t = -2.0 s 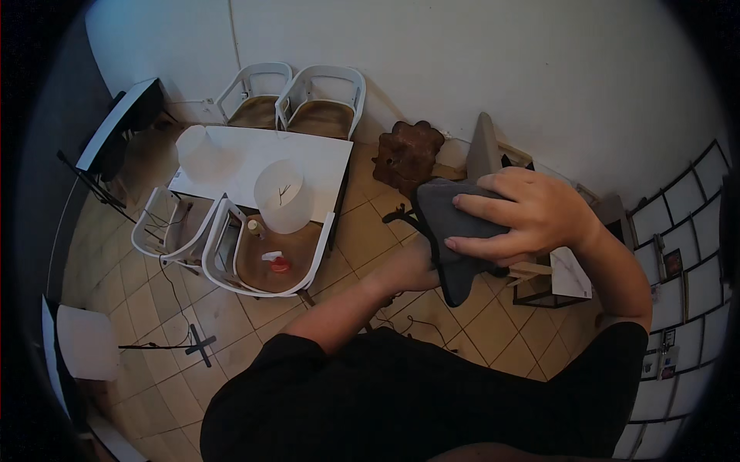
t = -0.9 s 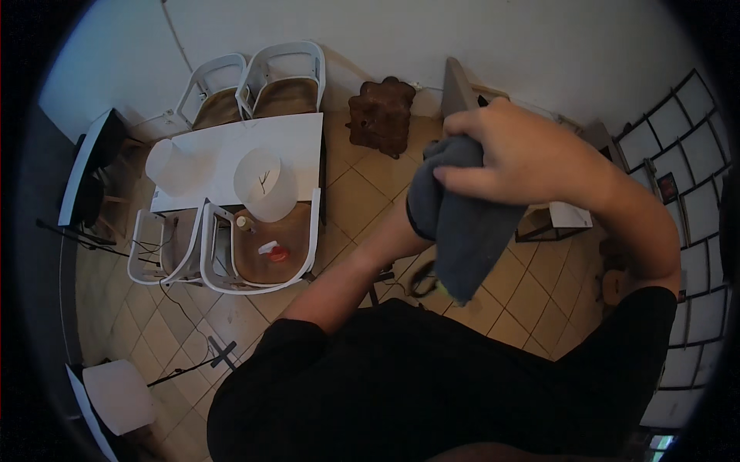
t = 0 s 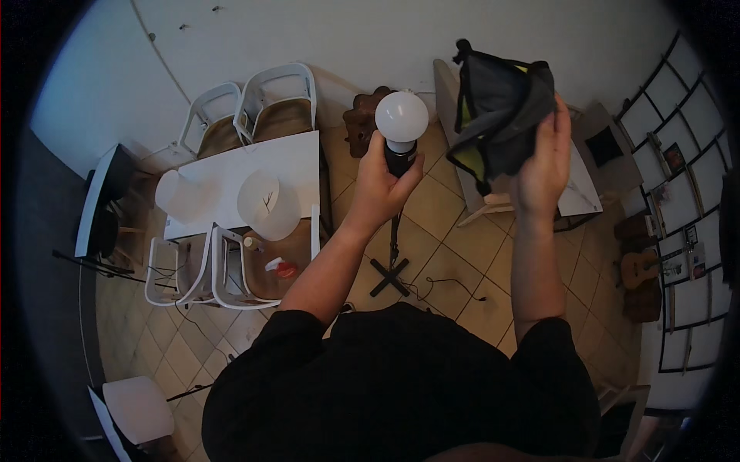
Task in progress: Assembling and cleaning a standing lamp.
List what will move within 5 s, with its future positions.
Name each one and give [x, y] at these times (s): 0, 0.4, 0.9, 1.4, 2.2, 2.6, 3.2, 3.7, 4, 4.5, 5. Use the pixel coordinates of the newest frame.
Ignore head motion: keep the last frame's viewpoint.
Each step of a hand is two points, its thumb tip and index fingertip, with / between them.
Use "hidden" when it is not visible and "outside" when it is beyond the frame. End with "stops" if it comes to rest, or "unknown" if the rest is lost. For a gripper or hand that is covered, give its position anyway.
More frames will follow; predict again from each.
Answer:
grey and yellow cleaning cloth: [503, 113] [395, 159] [394, 167] [373, 141] [469, 113] [394, 153] [380, 146] [400, 106] [450, 173] [483, 92] [501, 126]
black floor lamp with white bulb: [400, 156] [397, 234] [389, 248] [388, 226] [384, 150] [391, 220] [368, 245] [359, 244] [378, 138] [368, 139] [358, 133]
left hand: [422, 160]/[404, 135] [429, 170]/[424, 125] [408, 177]/[393, 135] [412, 165]/[390, 125] [407, 148]/[387, 125] [411, 155]/[396, 118] [416, 150]/[399, 112] [413, 160]/[401, 128] [393, 146]/[373, 125] [386, 143]/[369, 124] [373, 137]/[358, 118]
right hand: [547, 113]/[536, 87] [406, 170]/[411, 119] [391, 135]/[366, 106] [370, 137]/[386, 80] [479, 107]/[473, 90] [389, 129]/[365, 113] [388, 127]/[374, 100] [420, 85]/[417, 95] [451, 152]/[451, 138] [522, 103]/[516, 67] [522, 123]/[508, 101]

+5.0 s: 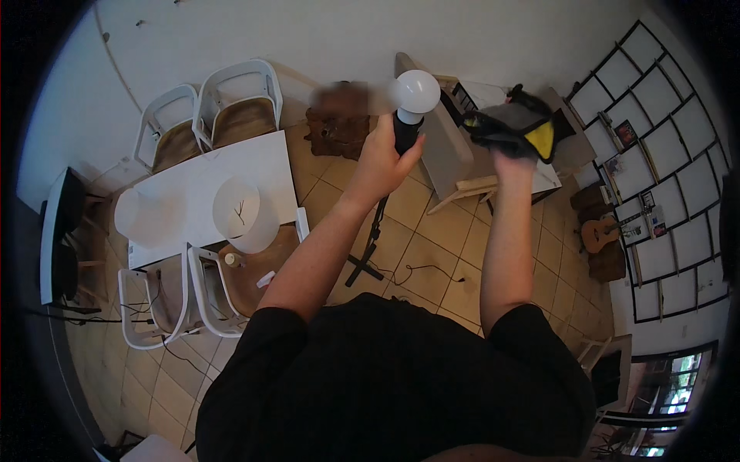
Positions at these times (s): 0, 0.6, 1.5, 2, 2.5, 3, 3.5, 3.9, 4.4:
grey and yellow cleaning cloth: [515, 127] [493, 93] [485, 173] [488, 185] [479, 183] [517, 141] [476, 147] [463, 158] [459, 109]
black floor lamp with white bulb: [406, 133] [420, 145] [417, 138] [421, 144] [423, 146] [428, 149] [419, 234] [412, 243] [439, 158]
left hand: [423, 137]/[404, 117] [439, 148]/[420, 125] [439, 144]/[425, 126] [440, 147]/[428, 129] [444, 151]/[430, 133] [449, 154]/[433, 129] [425, 141]/[424, 121] [433, 137]/[426, 118] [454, 160]/[445, 130]
right hand: [533, 125]/[522, 106] [519, 82]/[511, 72] [501, 163]/[492, 152] [504, 173]/[492, 158] [498, 190]/[490, 180] [529, 155]/[516, 128] [508, 134]/[469, 87] [472, 145]/[460, 85] [482, 96]/[468, 70]

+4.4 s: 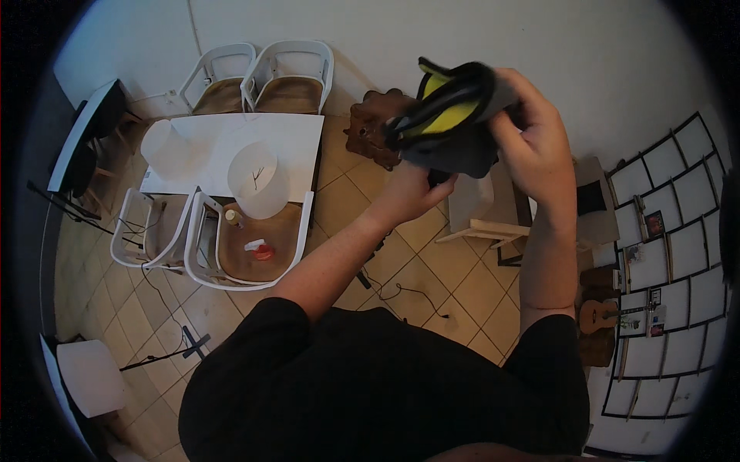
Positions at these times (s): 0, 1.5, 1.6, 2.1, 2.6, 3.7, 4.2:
grey and yellow cleaning cloth: [451, 121] [423, 147] [425, 146] [414, 132] [426, 167] [468, 291] [461, 283]
black floor lamp with white bulb: [437, 177] [368, 270] [368, 270] [389, 234] [397, 236] [429, 199] [408, 214]
left hand: [453, 183]/[451, 150] [451, 185]/[456, 154] [449, 192]/[457, 163] [443, 175]/[445, 145] [436, 181]/[443, 159] [437, 152]/[427, 139] [411, 180]/[401, 165]
right hand: [478, 113]/[470, 84] [447, 141]/[454, 120] [448, 142]/[449, 118] [438, 132]/[448, 100] [449, 148]/[490, 106] [485, 291]/[475, 286] [479, 282]/[470, 279]

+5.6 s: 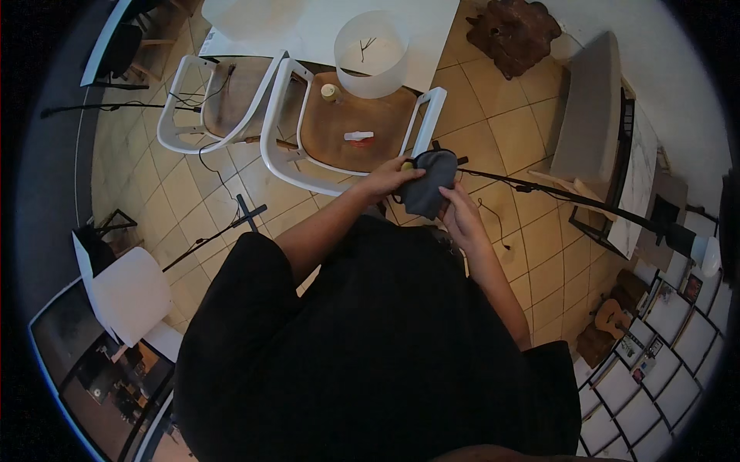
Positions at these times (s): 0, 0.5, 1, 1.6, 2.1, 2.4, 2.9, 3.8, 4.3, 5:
grey and yellow cleaning cloth: [428, 182] [395, 130] [376, 121] [278, 136] [272, 141] [272, 140] [272, 141] [273, 134] [254, 141] [351, 271]
thin black metal rods: [365, 47] [365, 47] [365, 47] [365, 47] [365, 47] [365, 47] [368, 45] [396, 58] [424, 66] [358, 255]
left hand: [423, 172]/[424, 167] [385, 119]/[380, 121] [357, 114]/[368, 118] [270, 136]/[266, 134] [266, 145]/[257, 141] [266, 143]/[257, 141] [264, 144]/[256, 142] [267, 137]/[259, 137] [254, 148]/[248, 149] [336, 252]/[350, 241]
right hand: [445, 188]/[441, 175] [471, 194]/[463, 187] [453, 196]/[446, 192] [443, 159]/[436, 158] [380, 55]/[379, 58] [369, 58]/[376, 62] [364, 56]/[372, 58] [393, 60]/[390, 59] [418, 59]/[410, 63] [350, 256]/[354, 263]

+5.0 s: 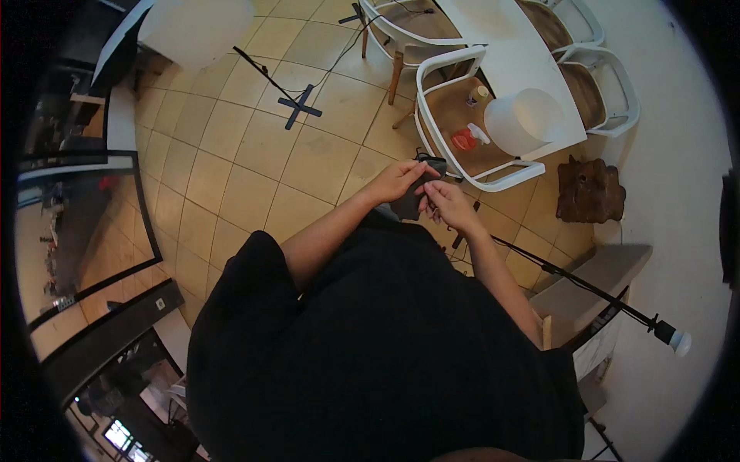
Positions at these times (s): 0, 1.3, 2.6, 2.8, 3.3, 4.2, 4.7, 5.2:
grey and yellow cleaning cloth: [410, 196] [267, 159] [326, 28] [327, 24] [338, 15] [334, 11] [299, 8] outside
thin black metal rods: [432, 191] [273, 150] [322, 6] [327, 1] outside outside outside outside
white chair with wooden seat: [414, 25] [414, 25] [414, 25] [414, 25] [415, 21] [406, 19] [380, 8] [377, 6]
left hand: [424, 169]/[435, 176] [267, 139]/[281, 148] [334, 4]/[328, 17] [339, 1]/[329, 12] [354, 3]/[342, 7] outside/[345, 4] outside outside
right hand: [427, 185]/[418, 194] [293, 168]/[290, 180] [431, 138]/[419, 133] [427, 118]/[412, 116] [407, 51]/[408, 62] [408, 60]/[434, 70] [374, 41]/[401, 48] [390, 36]/[389, 45]

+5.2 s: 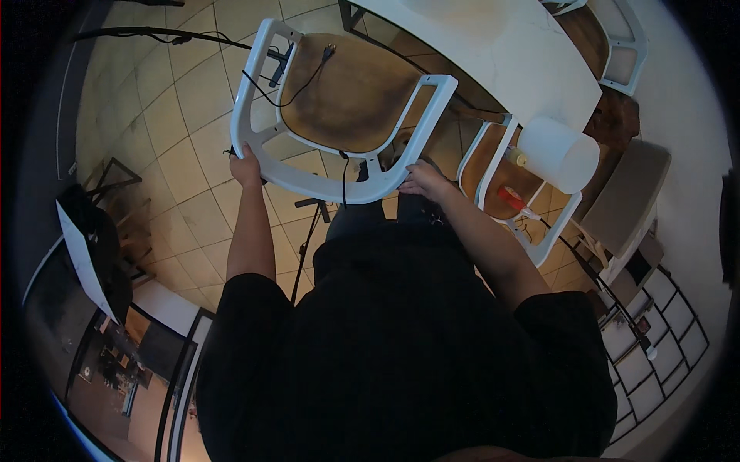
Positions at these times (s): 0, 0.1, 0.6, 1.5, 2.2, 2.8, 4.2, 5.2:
grey and yellow cleaning cloth: [240, 167] [237, 166] [220, 158] hidden hidden hidden hidden [231, 149]
thin black metal rods: [230, 152] [229, 156] [216, 171] [208, 186] [208, 184] [205, 187] [211, 182] [229, 159]
single thin black metal rod: hidden hidden hidden hidden hidden hidden [408, 73] [450, 119]
white chair with wooden seat: [341, 106] [343, 106] [348, 110] [352, 107] [348, 117] [344, 124] [348, 108] [344, 100]
left hand: [245, 142]/[243, 149] [244, 144]/[240, 152] [237, 154]/[234, 167] [222, 173]/[218, 184] [220, 172]/[216, 185] [217, 176]/[213, 188] [225, 166]/[224, 179] [238, 143]/[244, 153]
right hand: [407, 165]/[406, 164] [419, 156]/[415, 155] [456, 107]/[454, 103] [450, 73]/[453, 69] [447, 68]/[451, 65] [432, 70]/[435, 66] [411, 73]/[409, 75] [463, 96]/[443, 107]

